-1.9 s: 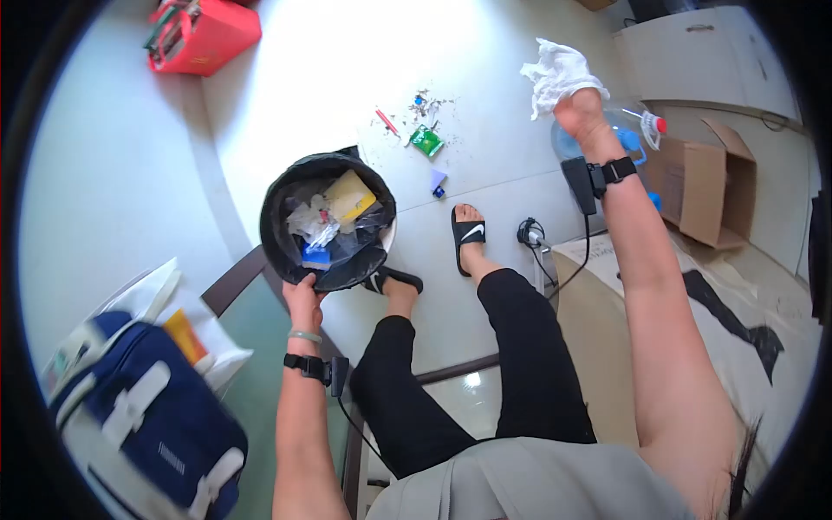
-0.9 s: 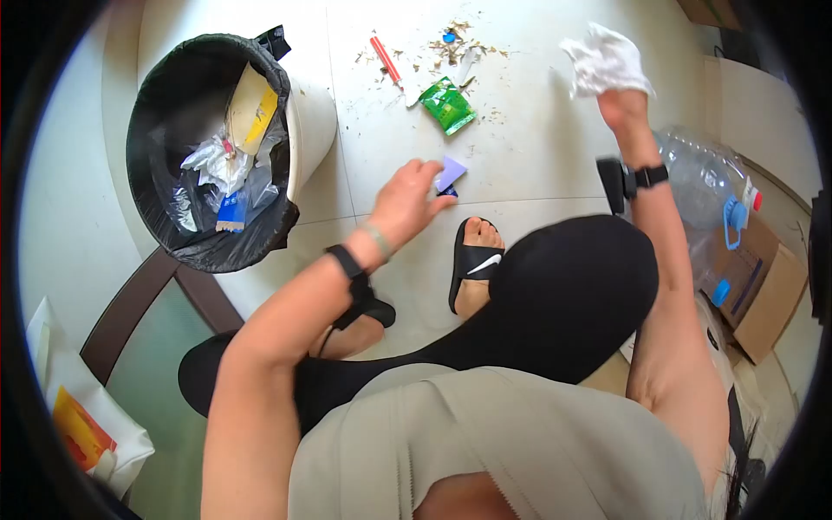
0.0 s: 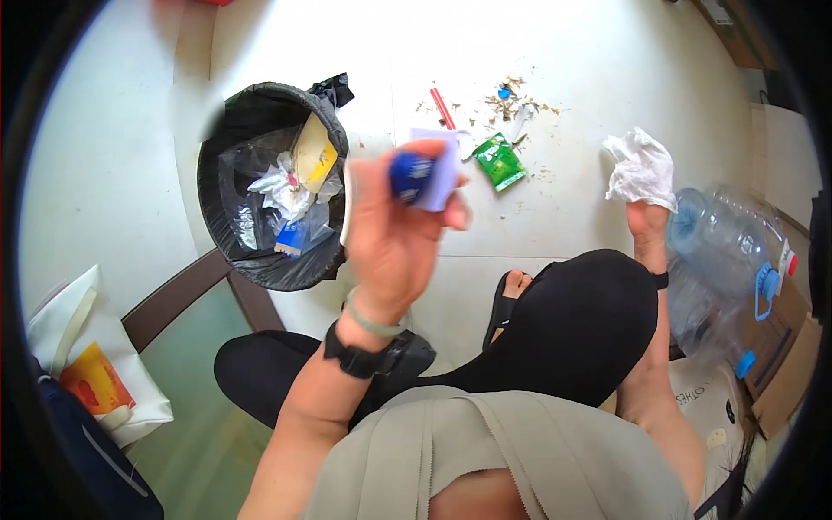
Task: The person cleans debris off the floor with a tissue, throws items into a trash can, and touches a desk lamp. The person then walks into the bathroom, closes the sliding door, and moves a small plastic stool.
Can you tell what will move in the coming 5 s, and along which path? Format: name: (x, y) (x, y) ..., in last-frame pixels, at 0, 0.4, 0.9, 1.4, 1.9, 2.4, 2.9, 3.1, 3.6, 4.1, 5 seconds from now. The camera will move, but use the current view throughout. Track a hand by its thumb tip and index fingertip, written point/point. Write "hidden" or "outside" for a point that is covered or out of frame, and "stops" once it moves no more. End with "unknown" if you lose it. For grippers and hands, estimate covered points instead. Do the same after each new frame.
white tissue: (640, 169) (635, 163) (642, 177) (633, 173) (624, 174) (615, 175) (608, 206) (603, 217) (581, 231) (555, 162) (521, 101)
purple paper scrap: (438, 166) (233, 139) (289, 126) stops
small dark blue cap: (410, 177) (313, 205) stops
green sachet wrapper: (499, 161) (499, 161) (498, 163) (498, 162) (495, 165) (470, 192) (507, 180) (260, 175) (298, 170) stops
pile of small debris and shavings: (511, 101) (511, 101) (511, 101) (511, 101) (511, 101) (511, 101) (511, 101) (511, 101) (511, 101) (511, 101) (491, 118)
left hand: (344, 165)/(426, 147) (318, 166)/(293, 130) (478, 181)/(500, 167) (484, 151)/(491, 160) (475, 160)/(480, 170) (464, 185)/(458, 182) (477, 184)/(468, 179) (274, 208)/(260, 186) (286, 229)/(276, 204) (280, 216)/(276, 201) (204, 212)/(190, 217)
right hand: (646, 158)/(639, 138) (641, 155)/(635, 134) (655, 172)/(648, 150) (645, 167)/(638, 146) (634, 168)/(627, 146) (624, 166)/(618, 147) (600, 193)/(606, 173) (601, 209)/(605, 190) (562, 223)/(592, 212) (547, 160)/(554, 152) (523, 101)/(524, 77)

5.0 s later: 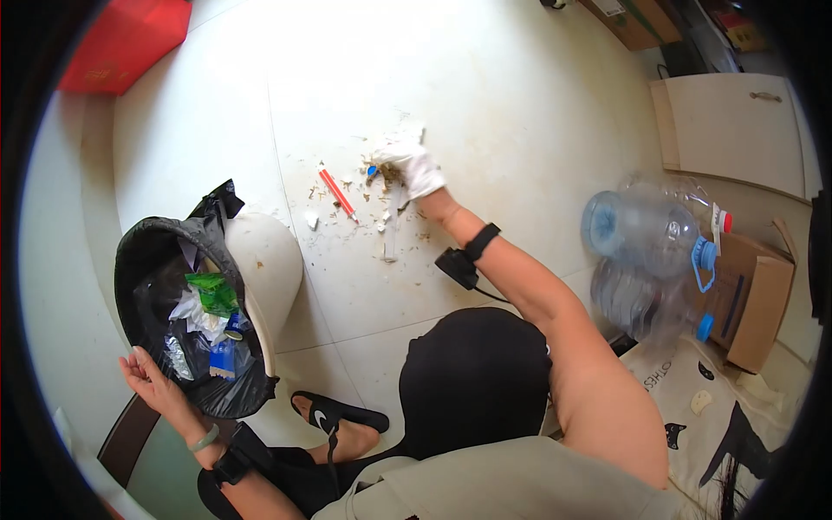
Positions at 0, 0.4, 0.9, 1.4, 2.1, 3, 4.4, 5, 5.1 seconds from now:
white tissue: (411, 165) (552, 120) (361, 122) (492, 111) (400, 148) (360, 159) (536, 136) (340, 144) (301, 131)
red pen: (337, 192) (337, 192) (337, 192) (337, 192) (337, 192) (337, 192) (363, 214) (204, 318) (214, 325)
pile of small debris and shavings: (385, 186) (388, 182) (380, 191) (405, 193) (400, 192) (388, 201) (349, 213) stops
left hand: (135, 348)/(124, 351) (140, 348)/(129, 347) (148, 352)/(141, 346) (167, 366)/(163, 361) (159, 361)/(157, 354) (157, 360)/(153, 351) (370, 215)/(359, 223) (192, 316)/(191, 317) (196, 322)/(194, 323)
right hand: (413, 165)/(411, 138) (546, 110)/(542, 94) (352, 129)/(346, 98) (516, 106)/(507, 95) (427, 141)/(410, 130) (369, 143)/(354, 140) (529, 148)/(529, 144) (332, 133)/(330, 133) (294, 125)/(294, 120)

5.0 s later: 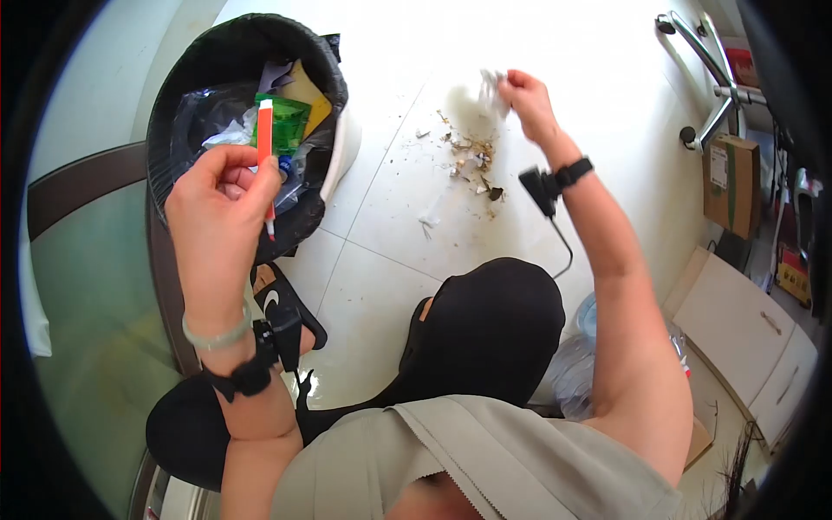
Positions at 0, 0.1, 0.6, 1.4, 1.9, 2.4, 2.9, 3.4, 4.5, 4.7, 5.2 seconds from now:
white tissue: (491, 94) (467, 54) (397, 150) (403, 213) (355, 215) (348, 277) (436, 175) (447, 161) (483, 130) (482, 140) (481, 184)
red pen: (265, 162) (262, 173) (236, 157) stops
pile of small debris and shavings: (473, 162) (473, 162) (458, 153) (448, 164) (448, 164) (448, 164) (448, 164) (448, 164) (474, 172) (473, 176) (476, 208)
left hand: (276, 160)/(266, 159) (261, 165)/(251, 162) (383, 291)/(384, 290) (368, 290)/(361, 289) (314, 264)/(312, 267) (327, 272)/(323, 277) (418, 204)/(394, 181) (428, 163)/(423, 150) (454, 136)/(468, 119) (452, 146)/(470, 133) (427, 200)/(466, 181)
right hand: (494, 80)/(490, 78) (468, 44)/(467, 40) (409, 151)/(398, 151) (416, 206)/(405, 210) (381, 211)/(370, 213) (376, 281)/(375, 278) (430, 154)/(421, 150) (467, 160)/(448, 145) (511, 145)/(495, 128) (517, 162)/(491, 140) (514, 217)/(499, 195)

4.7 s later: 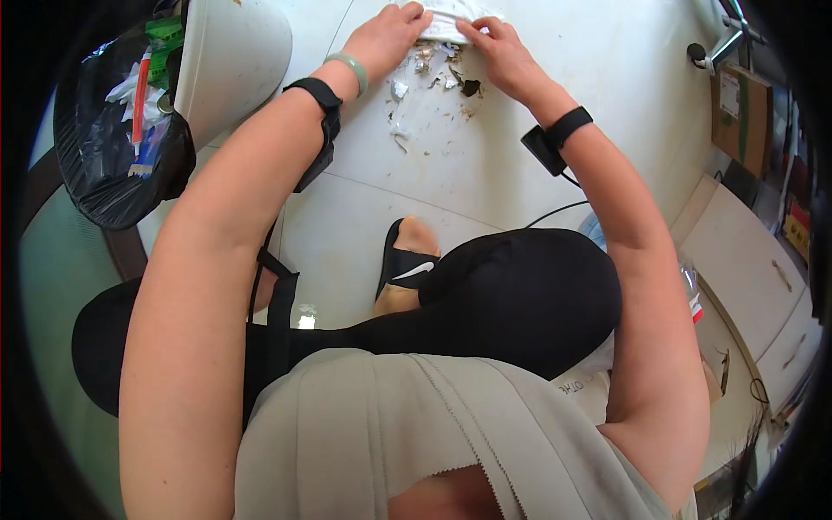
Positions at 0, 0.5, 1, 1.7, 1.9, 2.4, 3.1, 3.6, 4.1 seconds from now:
white tissue: (446, 23) (449, 74) (430, 85) (417, 86) (411, 83) (401, 97) hidden hidden hidden
pile of small debris and shavings: (439, 69) (446, 106) (443, 109) (423, 112) hidden hidden hidden hidden hidden
left hand: (406, 32)/(428, 16) (382, 100)/(429, 72) (418, 118)/(420, 79) (394, 107)/(403, 87) (381, 110)/(393, 90) (342, 107)/(351, 91) (366, 117)/(374, 112) (364, 115)/(375, 108) (393, 109)/(398, 89)
right hand: (494, 48)/(457, 24) (496, 114)/(474, 86) (437, 116)/(464, 85) (421, 102)/(448, 75) (408, 108)/(433, 72) (418, 111)/(409, 97) unknown

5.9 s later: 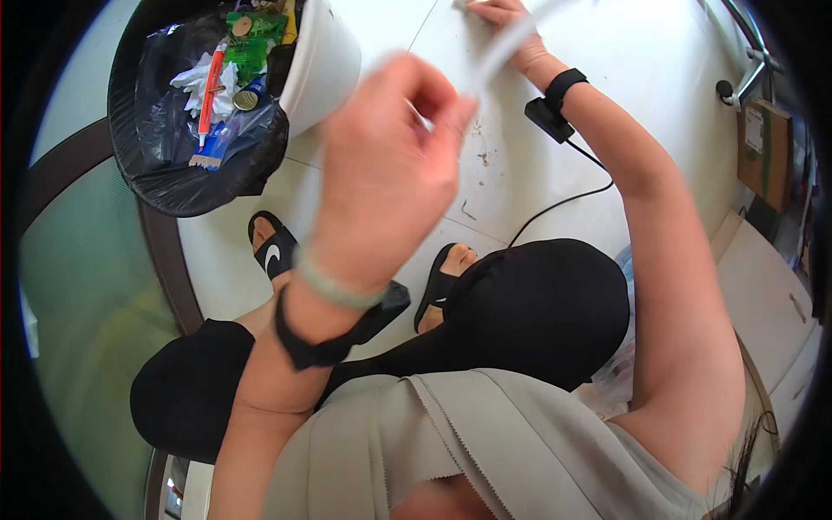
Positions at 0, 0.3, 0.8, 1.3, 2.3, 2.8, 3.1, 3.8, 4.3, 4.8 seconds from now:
white tissue: (463, 5) (446, 108) (558, 109) (556, 90) (486, 205) (429, 129) (432, 148) (471, 200) (547, 201) (485, 217)
translucent white plastic strip: (507, 45) (150, 5) (204, 85) stops
left hand: (468, 102)/(446, 102) (147, 60)/(137, 63) outside (509, 115)/(505, 102) (445, 133)/(442, 124) (414, 112)/(413, 105) (406, 118)/(406, 113) (447, 148)/(451, 147) (453, 182)/(456, 169) (480, 204)/(497, 201)
right hand: (473, 28)/(472, 12) (474, 116)/(454, 109) (586, 105)/(579, 97) (569, 108)/(564, 92) (496, 214)/(504, 199) (456, 126)/(437, 121) (461, 155)/(439, 148) (491, 208)/(479, 196) (564, 208)/(566, 196) (490, 222)/(496, 210)

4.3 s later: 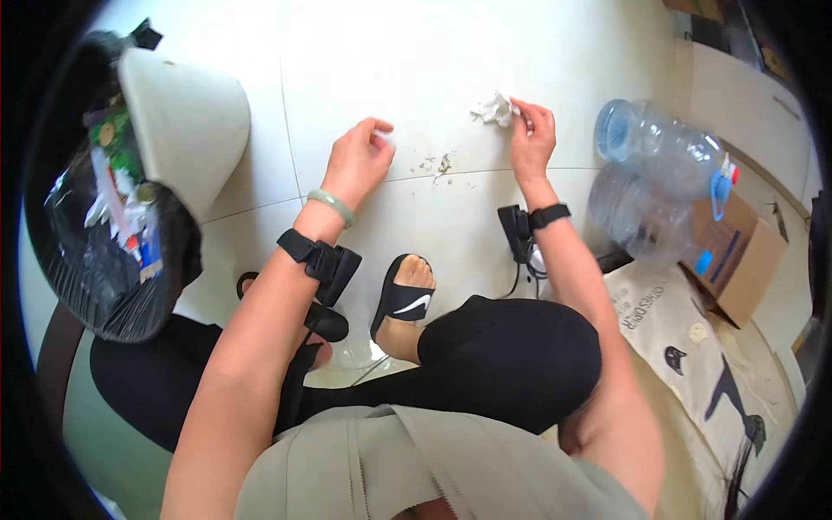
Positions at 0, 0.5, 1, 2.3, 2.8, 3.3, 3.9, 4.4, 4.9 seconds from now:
white tissue: (494, 110) (441, 157) (435, 148) (451, 156) (443, 176) (430, 180) (425, 173) (471, 135) (422, 188)
left hand: (390, 142)/(387, 128) (429, 147)/(443, 135) (410, 130)/(421, 122) (416, 150)/(430, 143) (416, 179)/(421, 172) (404, 187)/(418, 176) (391, 159)/(402, 140) (304, 288)/(312, 242) (245, 303)/(258, 245)
right hand: (515, 108)/(509, 95) (449, 159)/(448, 144) (468, 143)/(477, 133) (480, 173)/(465, 161) (470, 186)/(465, 173) (424, 198)/(443, 167) (433, 180)/(436, 168) (480, 139)/(478, 125) (437, 200)/(426, 184)

